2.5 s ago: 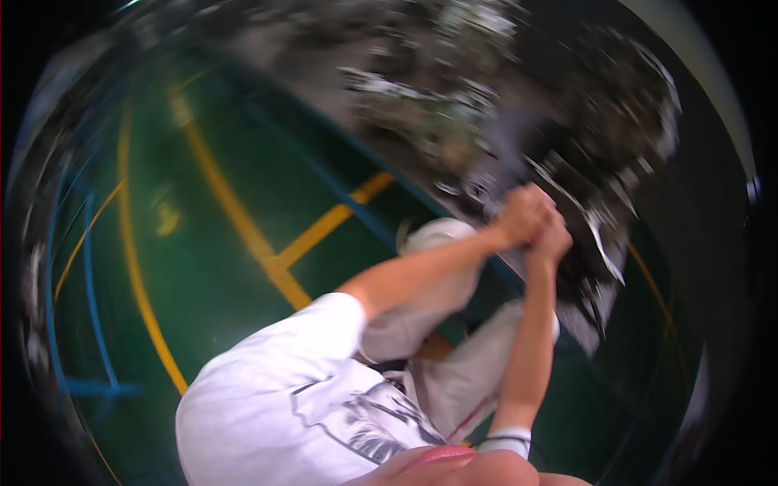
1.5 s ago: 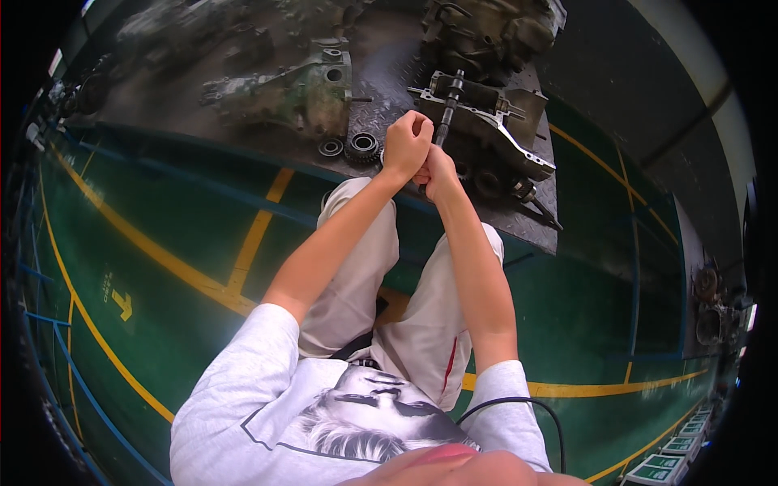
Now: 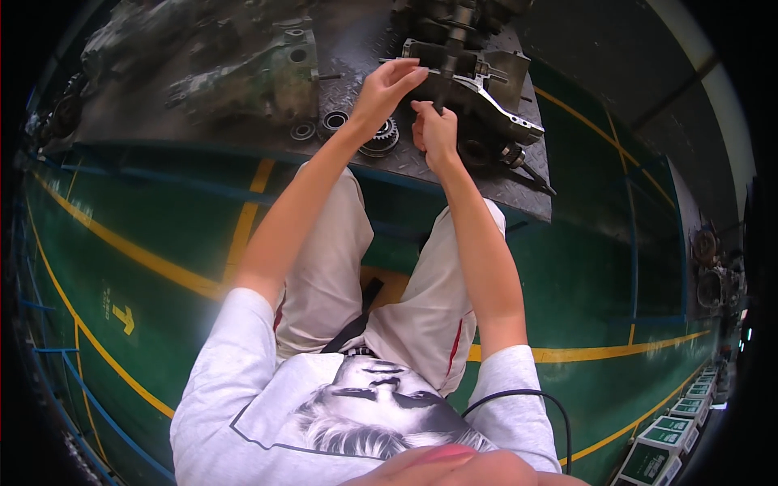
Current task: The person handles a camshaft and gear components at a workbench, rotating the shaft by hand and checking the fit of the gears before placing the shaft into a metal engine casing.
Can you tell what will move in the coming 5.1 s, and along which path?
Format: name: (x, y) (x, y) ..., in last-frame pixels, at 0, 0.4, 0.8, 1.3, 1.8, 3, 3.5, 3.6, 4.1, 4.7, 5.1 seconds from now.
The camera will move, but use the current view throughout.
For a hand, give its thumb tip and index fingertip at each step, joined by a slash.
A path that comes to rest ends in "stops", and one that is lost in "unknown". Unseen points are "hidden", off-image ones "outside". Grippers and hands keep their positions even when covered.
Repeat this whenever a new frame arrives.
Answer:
dark steel stepped shaft: (446, 80) (423, 75) (415, 82) (411, 83) (422, 89) (429, 89) (421, 87) (424, 88) (428, 89) (422, 84) (429, 84)
left hand: (419, 72)/(422, 67) (433, 56)/(443, 69) (422, 66)/(426, 77) (387, 54)/(413, 71) (399, 56)/(434, 69) unknown
right hand: (417, 103)/(421, 118) (409, 110)/(414, 129) (409, 117)/(422, 132) (465, 105)/(462, 106) (492, 91)/(475, 92) (528, 102)/(483, 73) (527, 98)/(481, 75) (530, 100)/(484, 75) (530, 102)/(487, 78) (524, 102)/(486, 78) (521, 101)/(487, 81)

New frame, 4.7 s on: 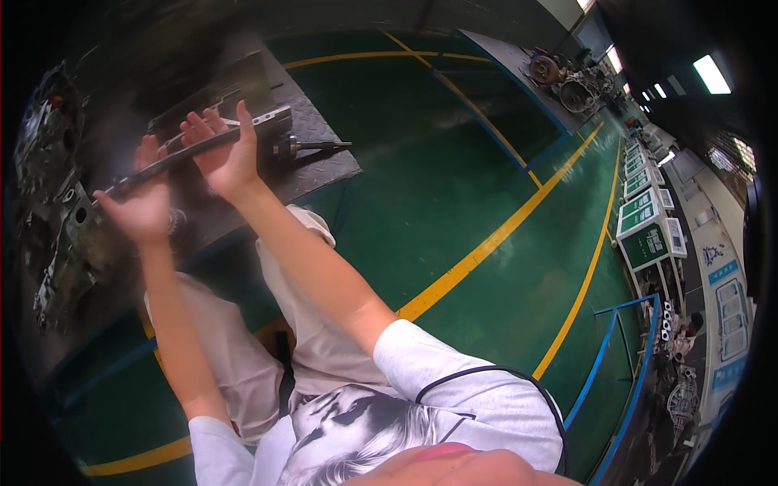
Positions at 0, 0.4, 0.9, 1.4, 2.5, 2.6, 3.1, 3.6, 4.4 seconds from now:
left hand: (97, 189)/(141, 145) (103, 181)/(141, 143) (110, 177)/(154, 141) (110, 175)/(144, 140) (120, 170)/(149, 143) (120, 170)/(151, 144) (122, 173)/(156, 146) (126, 172)/(160, 146) (129, 171)/(160, 147)

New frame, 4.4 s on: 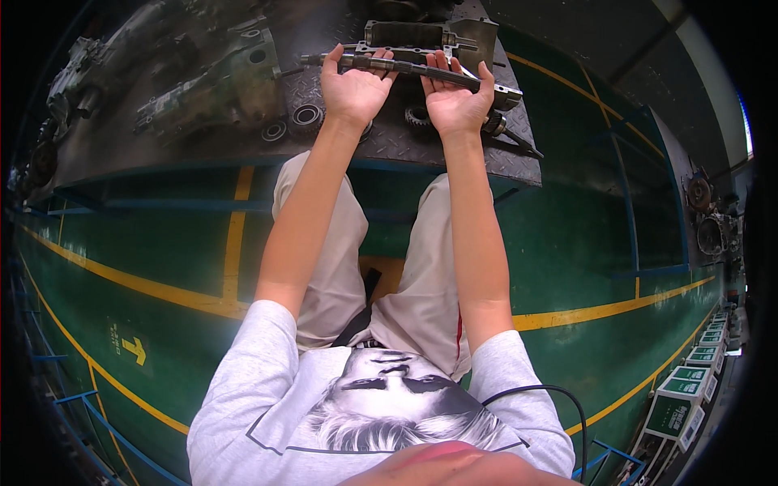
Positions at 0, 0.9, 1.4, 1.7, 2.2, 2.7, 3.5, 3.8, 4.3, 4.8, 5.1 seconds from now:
left hand: (341, 47)/(376, 47) (331, 38)/(377, 34) (330, 38)/(373, 38) (332, 42)/(372, 43) (334, 40)/(374, 35) (336, 42)/(373, 41) (344, 38)/(373, 26) (344, 37)/(375, 24) (342, 40)/(372, 25) (342, 39)/(370, 25) (342, 39)/(369, 31)

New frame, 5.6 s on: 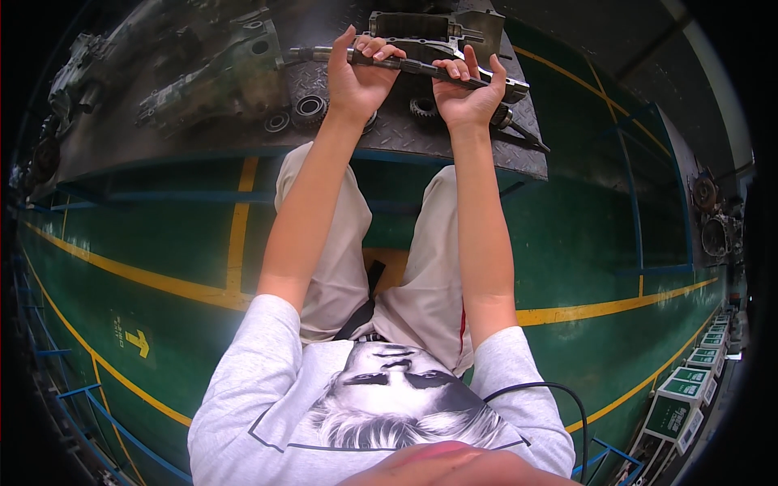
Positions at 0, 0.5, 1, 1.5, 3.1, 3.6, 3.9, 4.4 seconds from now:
dark steel stepped shaft: (397, 63) (398, 63) (399, 62) (398, 63) (351, 70) (416, 45) (442, 49) (448, 46)
left hand: (349, 30)/(357, 51) (349, 31)/(361, 45) (350, 30)/(374, 20) (351, 31)/(376, 18) (307, 21)/(337, 21) (309, 23)/(357, 3) (330, 25)/(357, 9) (335, 23)/(336, 56)
right hand: (498, 59)/(468, 49) (498, 57)/(467, 50) (497, 60)/(467, 50) (497, 60)/(467, 50) (372, 107)/(377, 114) (397, 63)/(409, 84) (423, 51)/(425, 77) (430, 49)/(429, 76)

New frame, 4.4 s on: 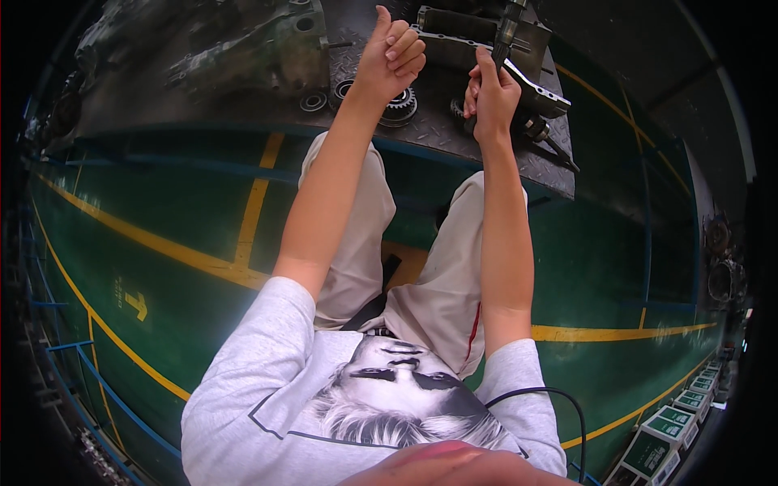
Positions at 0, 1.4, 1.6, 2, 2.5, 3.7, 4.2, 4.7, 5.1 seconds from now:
dark steel stepped shaft: (500, 52) (456, 53) (441, 55) (434, 63) (466, 48) (463, 46) (442, 47) (422, 49) (417, 50)
left hand: (390, 10)/(387, 44) (427, 26)/(438, 26) (420, 23)/(430, 24) (410, 17)/(422, 15) (429, 17)/(443, 16) (458, 44)/(455, 38) (414, 12)/(422, 11) (390, 4)/(395, 4) outside
right hand: (482, 52)/(477, 79) (443, 70)/(447, 85) (439, 76)/(447, 82) (418, 89)/(428, 100) (435, 65)/(443, 82) (440, 68)/(434, 78) (430, 71)/(436, 90) (424, 76)/(431, 89) (433, 79)/(439, 88)

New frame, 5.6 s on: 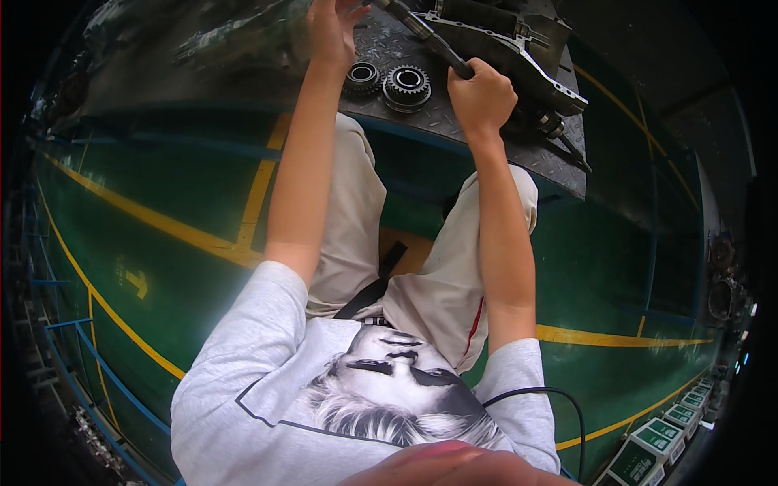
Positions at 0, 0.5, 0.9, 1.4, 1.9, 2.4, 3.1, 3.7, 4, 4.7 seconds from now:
dark steel stepped shaft: (432, 39) (445, 44) (460, 48) (488, 48) (486, 38) (527, 41) (526, 40) (519, 40) (520, 42) (502, 44)
left hand: outside outside outside outside (440, 16)/(454, 23) (435, 15)/(448, 23) (459, 44)/(463, 42) (458, 36)/(465, 34) (466, 29)/(466, 26) (492, 40)/(498, 36)
right hand: (458, 65)/(465, 73) (473, 66)/(481, 72) (487, 72)/(495, 76) (498, 74)/(504, 80) (460, 61)/(471, 79) (484, 53)/(494, 83) (479, 52)/(486, 79) (489, 55)/(486, 77) (488, 55)/(484, 77) (475, 55)/(472, 70)

